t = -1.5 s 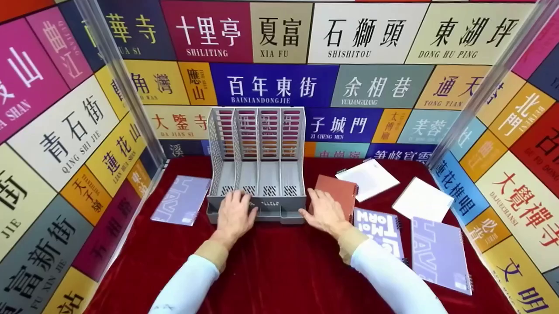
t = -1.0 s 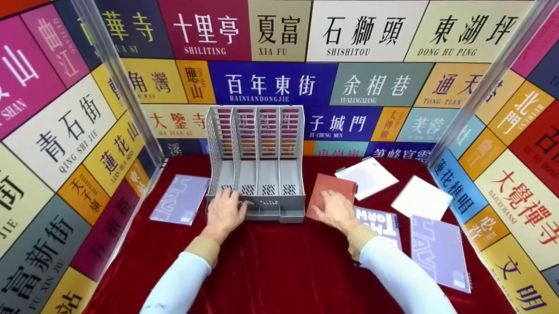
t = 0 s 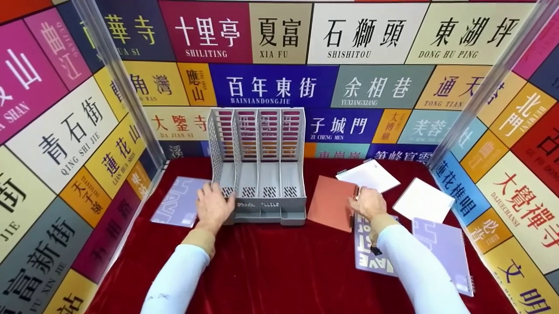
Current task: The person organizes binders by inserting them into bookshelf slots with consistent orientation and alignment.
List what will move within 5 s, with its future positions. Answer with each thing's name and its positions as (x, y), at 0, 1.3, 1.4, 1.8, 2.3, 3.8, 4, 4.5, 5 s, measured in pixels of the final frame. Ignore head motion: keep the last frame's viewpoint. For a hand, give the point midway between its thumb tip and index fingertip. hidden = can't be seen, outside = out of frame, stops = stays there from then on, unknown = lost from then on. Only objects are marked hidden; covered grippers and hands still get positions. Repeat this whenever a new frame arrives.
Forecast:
red-brown spiral notebook: (332, 203) (331, 201) (331, 200) (330, 198) (328, 194) (328, 170) (326, 169) (323, 161) (321, 156)
left hand: (232, 185) (222, 190) stops
right hand: (359, 195) (346, 203) (345, 203) (348, 196) (343, 193) (337, 173) (336, 171) (333, 165) (331, 162)

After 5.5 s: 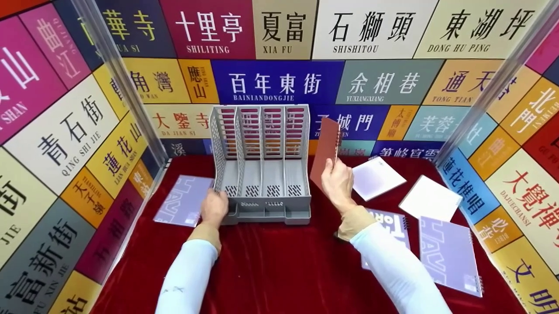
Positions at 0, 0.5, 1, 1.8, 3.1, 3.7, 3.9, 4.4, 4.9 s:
red-brown spiral notebook: (325, 154) (321, 151) (315, 148) (309, 148) (301, 144) stops
right hand: (333, 161) (329, 161) (323, 160) (317, 157) (307, 149) (305, 153) stops

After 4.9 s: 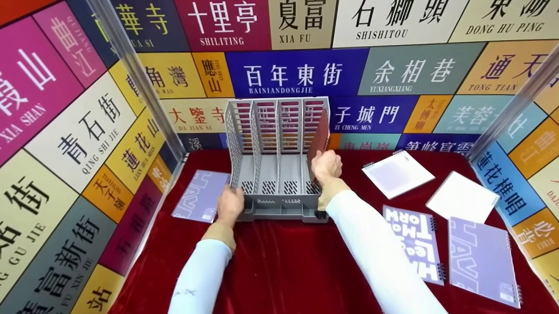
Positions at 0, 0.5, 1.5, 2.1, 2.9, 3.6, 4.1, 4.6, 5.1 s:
red-brown spiral notebook: (319, 141) (316, 145) (315, 146) (317, 147) stops
right hand: (326, 150) (323, 154) (319, 159) (316, 162) (330, 165) (354, 181) (372, 189) (391, 198) (410, 204)

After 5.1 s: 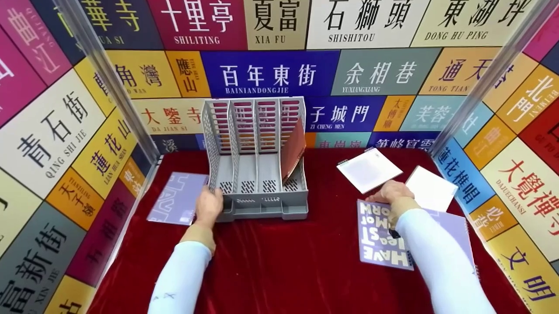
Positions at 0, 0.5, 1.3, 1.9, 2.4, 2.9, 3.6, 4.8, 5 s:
purple spiral notebook with bold white lettering: (383, 234) (383, 234) (385, 234) (384, 235) (382, 232) (380, 230) (378, 226) (366, 191) (362, 185)

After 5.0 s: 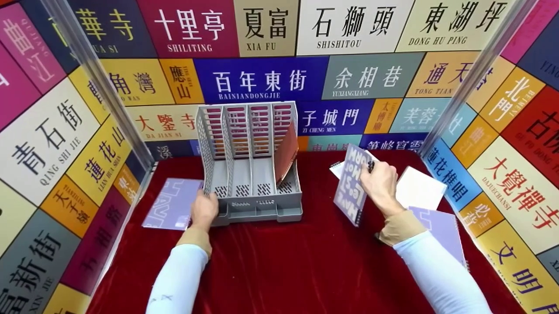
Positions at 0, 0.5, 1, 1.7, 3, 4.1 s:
purple spiral notebook with bold white lettering: (353, 185) (339, 178) (323, 173) (302, 162) (288, 151) (288, 161)
right hand: (370, 165) (355, 161) (338, 152) (317, 147) (301, 145) (296, 173)

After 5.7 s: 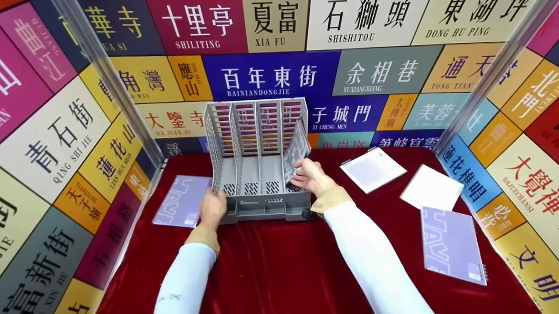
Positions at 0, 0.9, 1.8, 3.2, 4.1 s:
right hand: (304, 161) (297, 164) (339, 169) (406, 193) unknown

